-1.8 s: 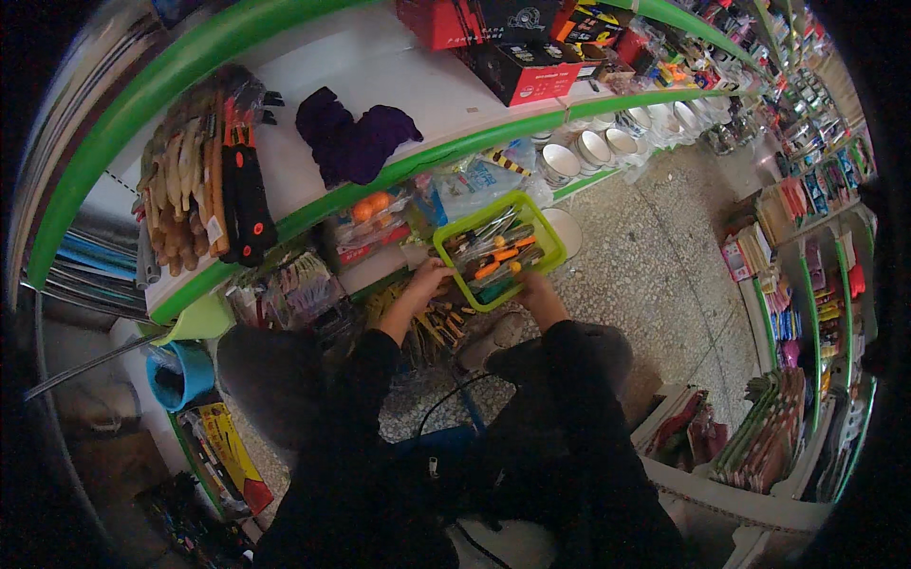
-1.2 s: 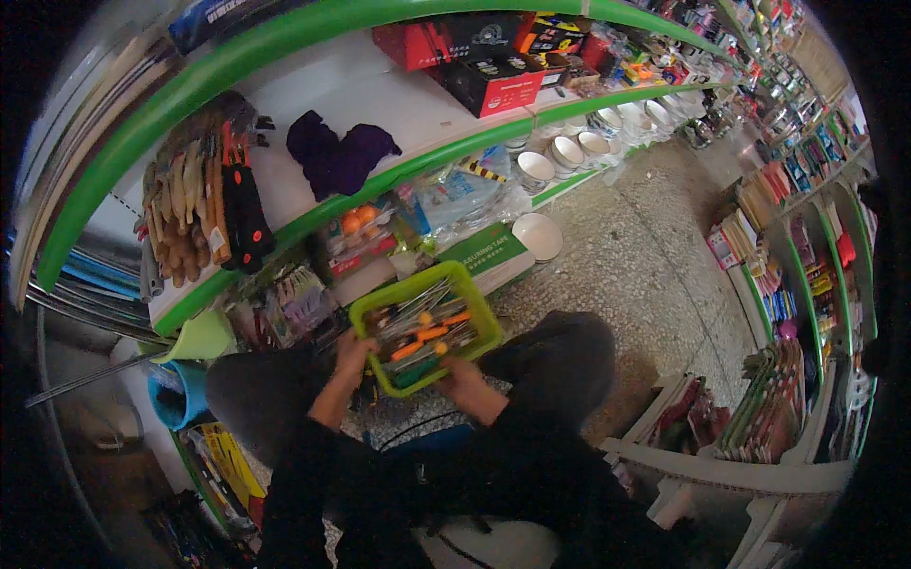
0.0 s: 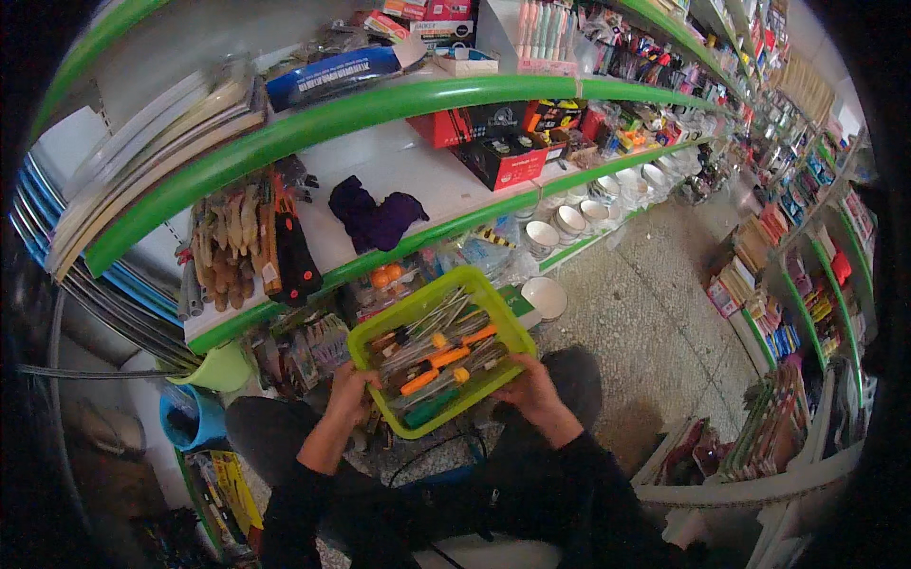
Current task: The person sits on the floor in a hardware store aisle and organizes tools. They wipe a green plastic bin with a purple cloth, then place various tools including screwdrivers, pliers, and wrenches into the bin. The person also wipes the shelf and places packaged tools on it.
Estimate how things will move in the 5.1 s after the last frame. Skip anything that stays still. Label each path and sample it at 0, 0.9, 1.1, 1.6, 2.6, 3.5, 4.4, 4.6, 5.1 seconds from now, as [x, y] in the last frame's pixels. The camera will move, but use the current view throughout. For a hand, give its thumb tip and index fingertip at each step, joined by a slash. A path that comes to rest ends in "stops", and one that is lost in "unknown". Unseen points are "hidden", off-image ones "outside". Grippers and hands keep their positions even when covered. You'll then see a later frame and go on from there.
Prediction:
green plastic basket of screwdrivers: [440, 351] [500, 209] [488, 207] [426, 182] [442, 173] stops
purple cloth: [374, 218] [374, 218] [374, 218] [374, 218] [374, 218] [374, 218] [341, 203] [335, 221] [329, 222]
left hand: [376, 376]/[374, 372] [431, 176]/[429, 184] [430, 204]/[414, 211] [413, 206]/[397, 215] [432, 200]/[405, 197] [416, 255]/[400, 233] [382, 282]/[352, 246] [371, 283]/[350, 249] [367, 291]/[336, 259]
right hand: [512, 354]/[499, 354] [538, 241]/[527, 237] [526, 239]/[511, 235] [438, 205]/[439, 213] [480, 143]/[490, 154] [410, 212]/[410, 191] [340, 203]/[349, 185] [341, 226]/[348, 208] [327, 244]/[339, 227]

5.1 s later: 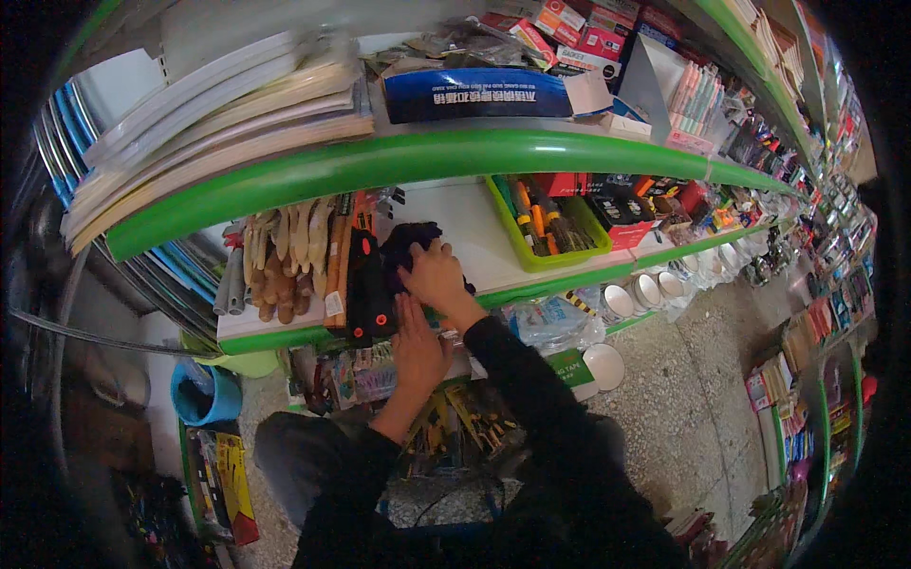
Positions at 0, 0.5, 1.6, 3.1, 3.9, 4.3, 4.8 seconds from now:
purple cloth: [413, 250] [440, 228] [462, 280] [619, 280] [529, 301] [413, 333] [418, 334]
left hand: [438, 336]/[413, 296] [440, 296]/[425, 279] [430, 303]/[427, 286] [439, 323]/[430, 271] [394, 366]/[392, 334] [365, 355]/[350, 336] [393, 339]/[409, 334]
right hand: [404, 271]/[420, 254] [411, 234]/[430, 217] [462, 251]/[478, 255] [615, 265]/[631, 263] [509, 291]/[537, 280] [369, 337]/[398, 315] [399, 335]/[426, 313]

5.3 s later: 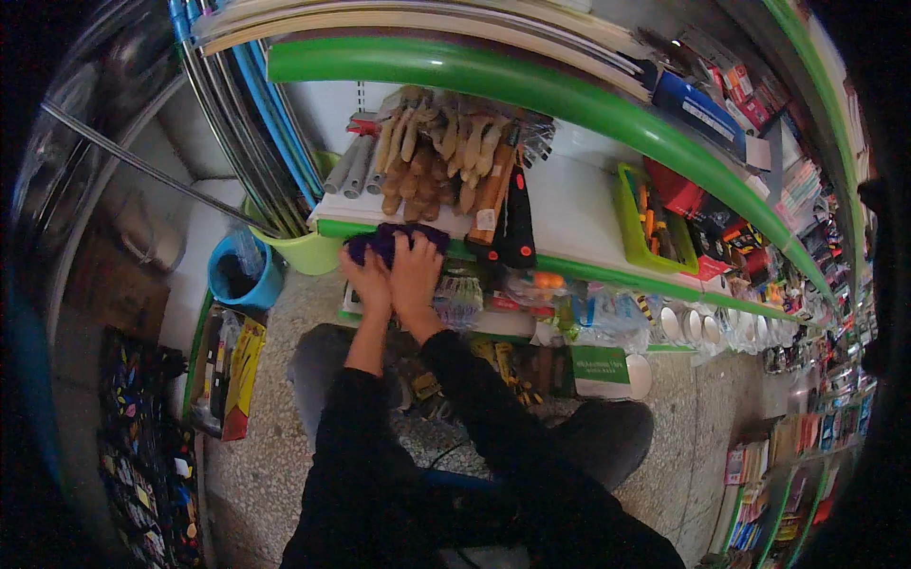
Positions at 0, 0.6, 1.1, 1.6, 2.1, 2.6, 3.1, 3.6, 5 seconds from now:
purple cloth: [394, 243] [370, 238] [372, 235] [369, 231] [306, 242] [404, 315] [602, 361] stops
left hand: [375, 249]/[362, 241] [338, 242]/[327, 245] [346, 258]/[341, 251] [350, 240]/[341, 241] [278, 241]/[279, 245] [382, 311]/[382, 292] [557, 378]/[551, 374] [441, 379]/[435, 378] [481, 401]/[480, 415]
right hand: [387, 258]/[401, 234] [360, 246]/[367, 224] [356, 263]/[344, 238] [366, 248]/[371, 214] [290, 245]/[284, 224] [404, 337]/[421, 289] [629, 355]/[620, 351] [494, 385]/[502, 387] [485, 415]/[478, 408]

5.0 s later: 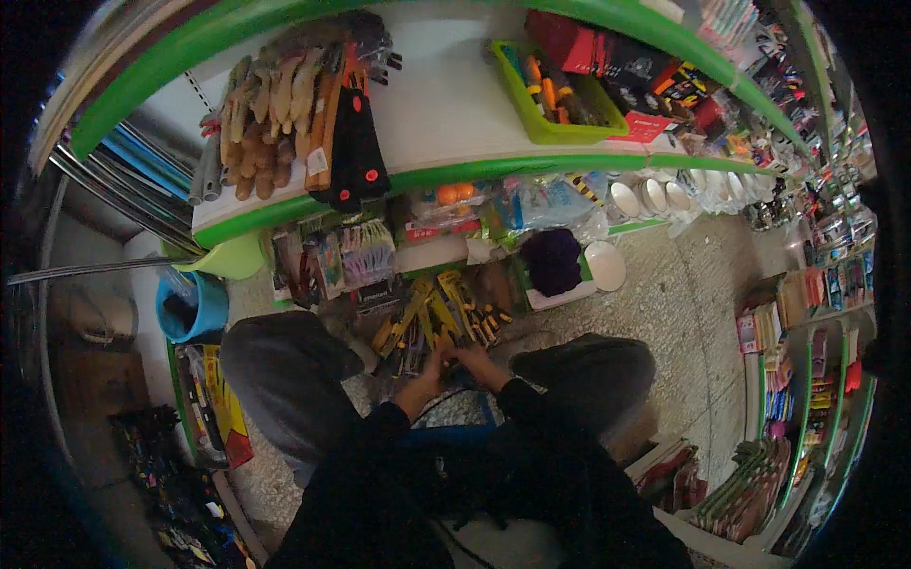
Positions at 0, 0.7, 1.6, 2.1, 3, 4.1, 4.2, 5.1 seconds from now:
bunch of pliers in yellow and blue packs: [444, 313] [488, 290] [435, 98] [459, 105] [466, 96] [460, 99] [460, 99] [467, 113]
left hand: [444, 341]/[451, 354] [505, 333]/[498, 332] [449, 125]/[431, 131] [475, 134]/[446, 120] [476, 165]/[448, 117] [472, 154]/[469, 123] [474, 157]/[470, 128] [610, 446]/[698, 435]
right hand: [448, 356]/[440, 350] [505, 342]/[514, 330] [454, 133]/[454, 128] [492, 129]/[488, 128] [480, 141]/[490, 114] [500, 148]/[500, 126] [503, 152]/[503, 127] [523, 189]/[521, 174]

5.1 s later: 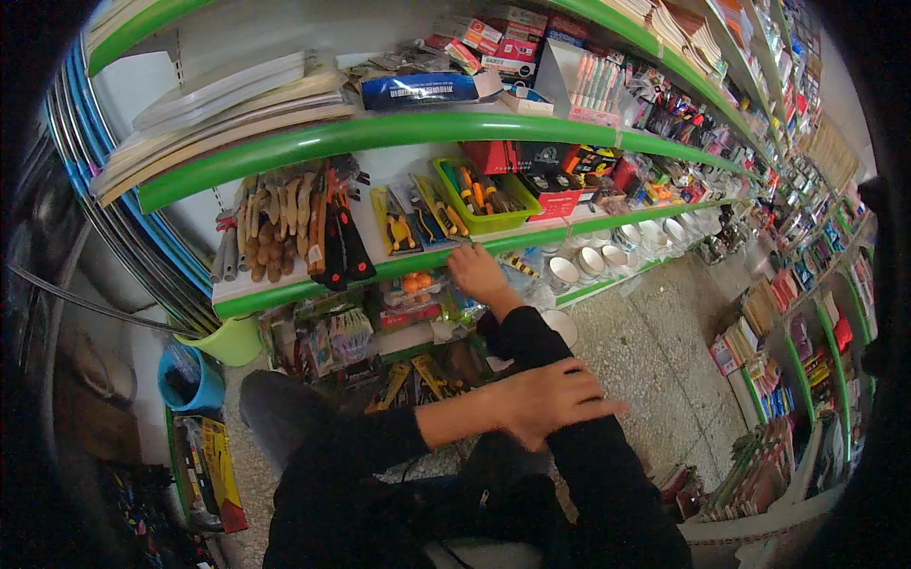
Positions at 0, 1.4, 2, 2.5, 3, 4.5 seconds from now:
left hand: [556, 439]/[627, 403] [592, 411]/[570, 416] [560, 380]/[559, 406] [603, 435]/[582, 441] [581, 446]/[565, 455] [451, 395]/[448, 402]
right hand: [458, 268]/[455, 257] [537, 230]/[528, 235] [575, 278]/[561, 274] [499, 298]/[503, 289] [455, 368]/[460, 364] [451, 419]/[453, 424]

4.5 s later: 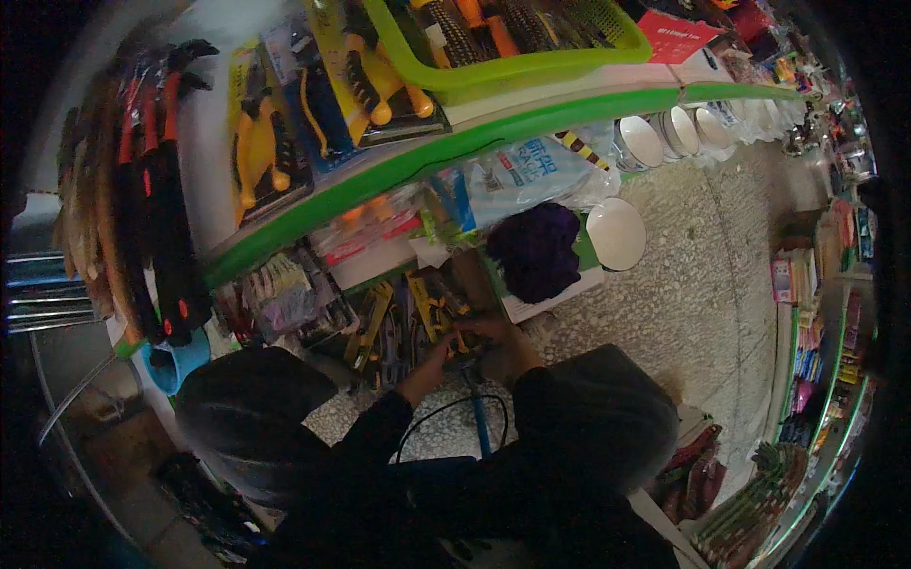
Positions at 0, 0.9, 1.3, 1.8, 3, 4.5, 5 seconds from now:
bunch of yellow-handled pliers in yellow packs: [443, 316] [444, 377] [264, 196] [297, 66] [299, 71] [279, 103] [279, 103]
left hand: [457, 343]/[457, 332] [447, 427]/[435, 409] [309, 256]/[340, 224] [299, 83]/[276, 98] [350, 118]/[280, 86] [378, 375]/[371, 358] [378, 341]/[367, 329]
right hand: [463, 346]/[467, 344] [453, 443]/[464, 393] [323, 279]/[372, 205] [307, 81]/[336, 76] [370, 56]/[387, 15] [403, 303]/[397, 279] [434, 344]/[449, 337]

